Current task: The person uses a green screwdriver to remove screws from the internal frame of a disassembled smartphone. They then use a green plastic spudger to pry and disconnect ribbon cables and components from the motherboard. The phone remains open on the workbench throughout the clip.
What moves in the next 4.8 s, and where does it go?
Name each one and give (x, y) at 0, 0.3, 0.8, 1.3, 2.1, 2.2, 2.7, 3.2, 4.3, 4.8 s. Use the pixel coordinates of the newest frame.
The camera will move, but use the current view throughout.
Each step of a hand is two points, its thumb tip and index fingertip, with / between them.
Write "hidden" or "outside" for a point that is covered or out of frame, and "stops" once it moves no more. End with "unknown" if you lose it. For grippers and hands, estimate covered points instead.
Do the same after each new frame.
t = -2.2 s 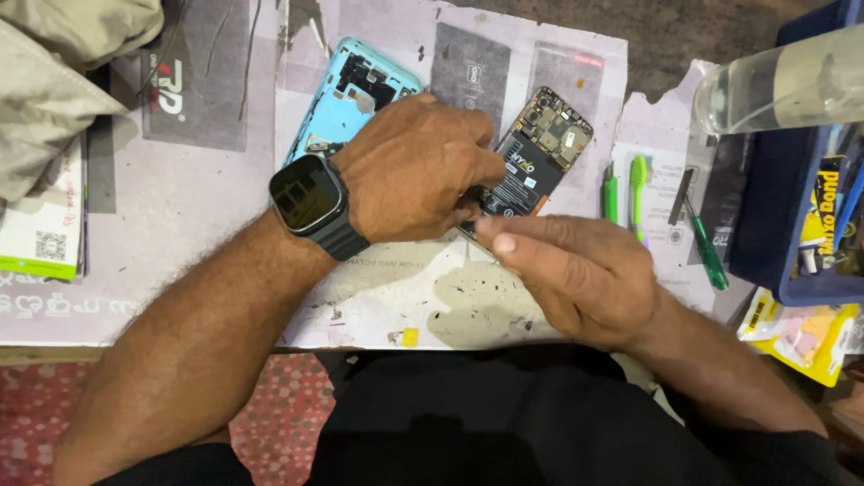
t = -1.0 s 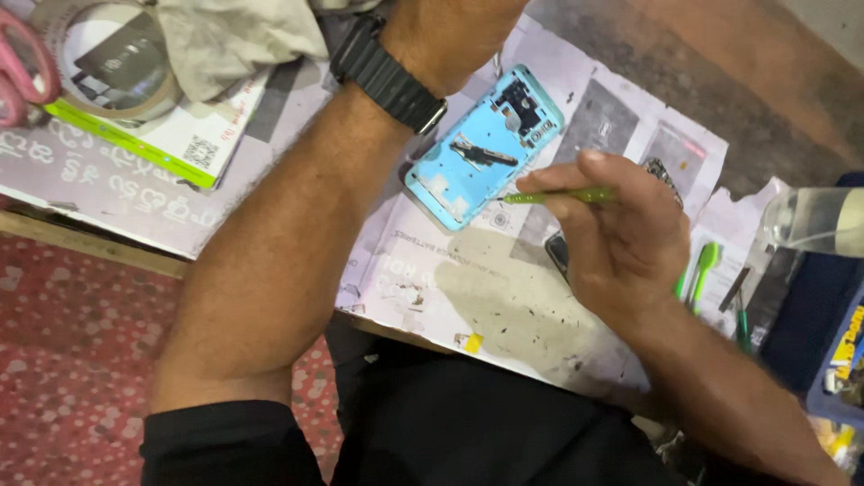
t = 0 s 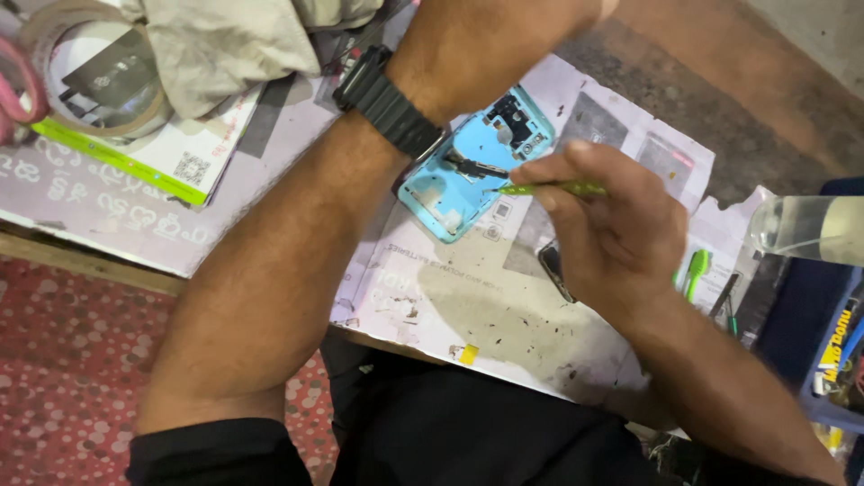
green precision screwdriver: (548, 189) (706, 227) (736, 238) (733, 251) (761, 271) (763, 273) (772, 271) (764, 266) (635, 327) (628, 328)
left hand: (591, 19)/(573, 32) (582, 174)/(593, 163) (613, 222)/(597, 204) (616, 220)/(607, 214) (643, 230)/(628, 218) (646, 235)/(632, 220) (643, 238)/(629, 220) (642, 240)/(629, 222) (554, 261)/(579, 236) (552, 258)/(574, 233)
right hand: (548, 187)/(577, 146) (708, 224)/(799, 192) (739, 240)/(845, 220) (733, 252)/(839, 231) (760, 269)/outside (765, 274)/outside (775, 278)/outside (768, 274)/outside (638, 337)/(700, 329) (625, 334)/(682, 320)

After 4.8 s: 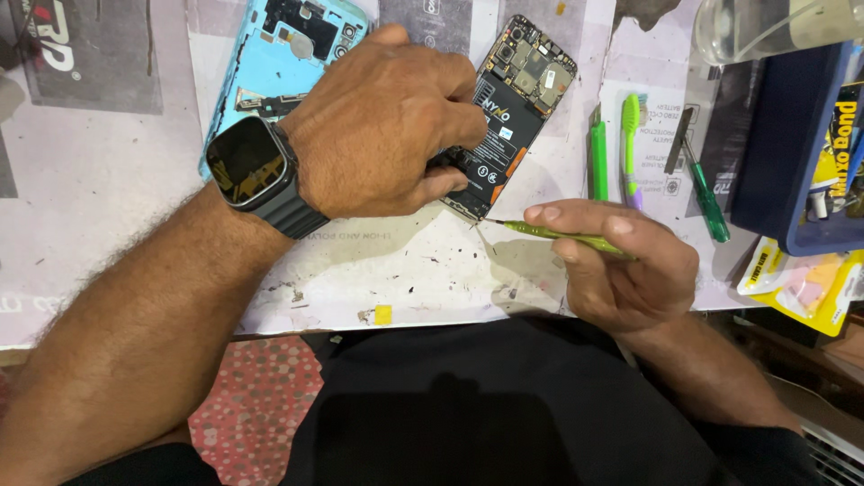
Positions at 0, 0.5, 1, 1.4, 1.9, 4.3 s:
green precision screwdriver: (559, 236) (540, 241) hidden hidden hidden (341, 105)
left hand: (457, 180)/(469, 140) (459, 182)/(469, 140) (453, 183)/(455, 144) (449, 178)/(450, 143) (459, 171)/(461, 137) unknown
right hand: (565, 238)/(611, 211) (536, 256)/(576, 225) (517, 238)/(513, 214) (509, 240)/(507, 208) (520, 233)/(516, 203) (356, 102)/(316, 26)

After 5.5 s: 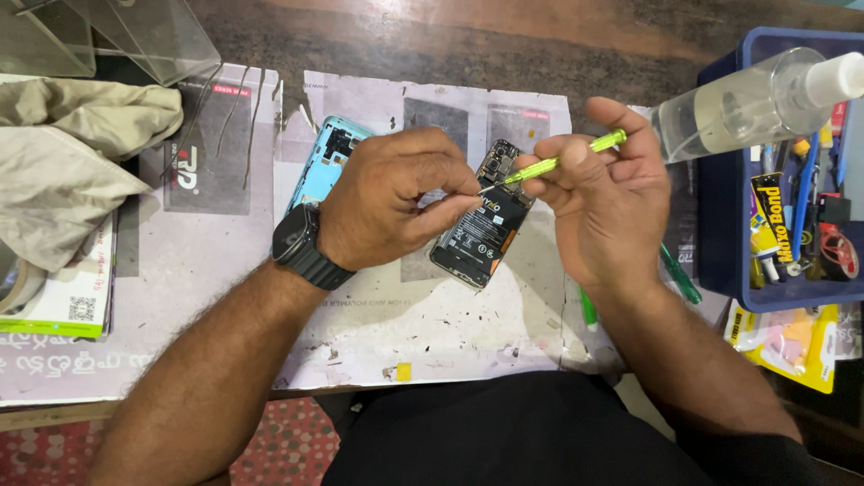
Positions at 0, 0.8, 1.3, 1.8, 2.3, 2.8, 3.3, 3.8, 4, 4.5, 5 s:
green precision screwdriver: (553, 163) (577, 184) (574, 225) (539, 298) (529, 298) (522, 295) (497, 288) hidden hidden hidden (490, 286)
left hand: (478, 201)/(474, 192) (484, 200)/(466, 196) (474, 225)/(463, 200) (458, 255)/(454, 226) (459, 254)/(456, 224) (460, 255)/(454, 225) (457, 257)/(449, 230) (456, 246)/(451, 219) stops
right hand: (580, 145)/(595, 107) (587, 180)/(633, 130) (577, 221)/(629, 183) (553, 305)/(579, 282) (526, 304)/(552, 281) (515, 304)/(537, 278) (501, 305)/(501, 275) (510, 286)/(498, 267) (509, 282)/(499, 266) (504, 282)/(496, 256) (491, 291)/(490, 272)

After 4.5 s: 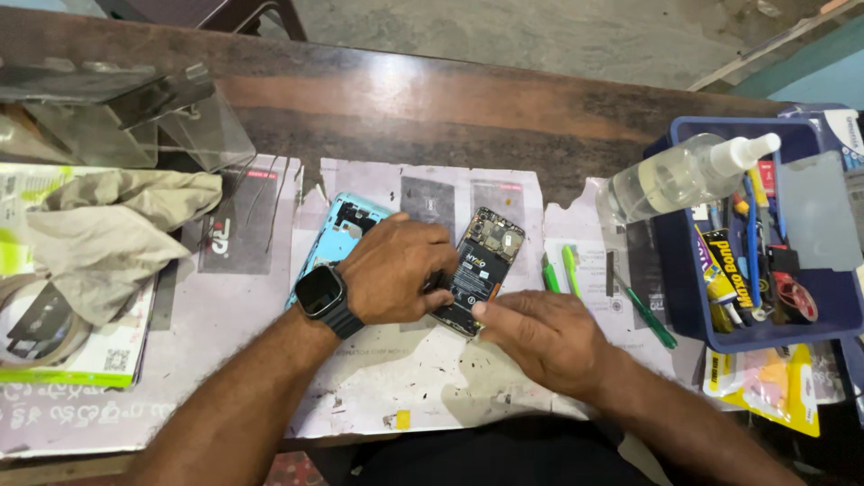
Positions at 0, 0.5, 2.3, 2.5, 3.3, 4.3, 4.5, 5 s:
green precision screwdriver: hidden (476, 340) (309, 285) (346, 274) (516, 225) (512, 244) stops
right hand: (488, 336)/(477, 313) (478, 346)/(474, 327) (311, 281)/(294, 252) (352, 270)/(342, 237) (532, 219)/(554, 175) (521, 243)/(549, 204) stops

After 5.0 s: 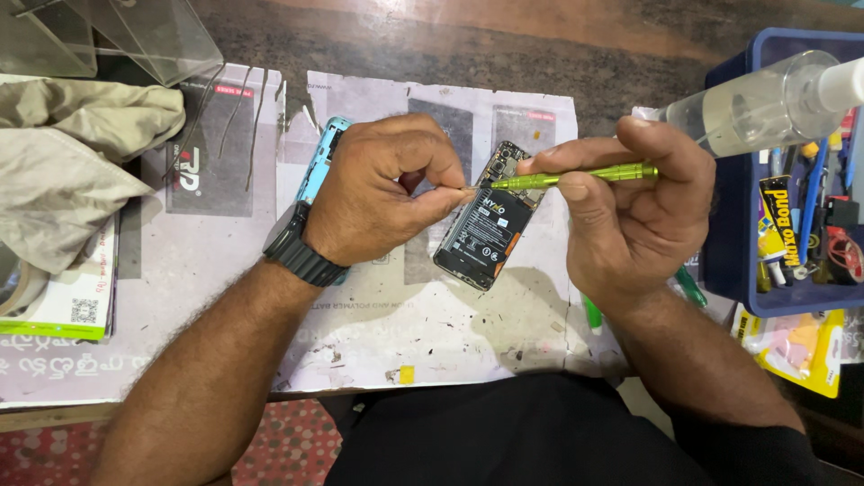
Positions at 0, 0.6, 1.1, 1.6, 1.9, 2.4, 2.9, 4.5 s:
green precision screwdriver: (567, 178) (567, 177) (563, 198) (500, 272) (488, 268) (483, 266) (470, 265) hidden
left hand: (472, 191)/(450, 191) (474, 192)/(449, 192) (454, 208)/(448, 185) (442, 239)/(445, 199) (440, 242)/(441, 199) (441, 239)/(440, 195) (443, 241)/(440, 197) (447, 244)/(465, 223)
right hand: (577, 175)/(629, 124) (579, 175)/(630, 124) (569, 197)/(615, 151) (503, 278)/(522, 249) (487, 275)/(502, 239) (485, 273)/(497, 237) (468, 281)/(479, 240) (453, 274)/(434, 250)

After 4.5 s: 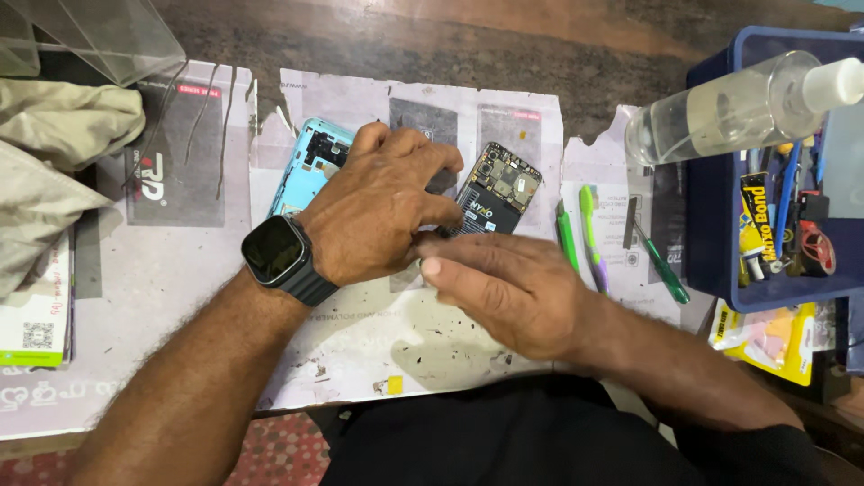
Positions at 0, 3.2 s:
left hand: (435, 251)/(452, 229) (240, 69)/(251, 99)
right hand: (444, 285)/(426, 263) (704, 231)/(686, 195)

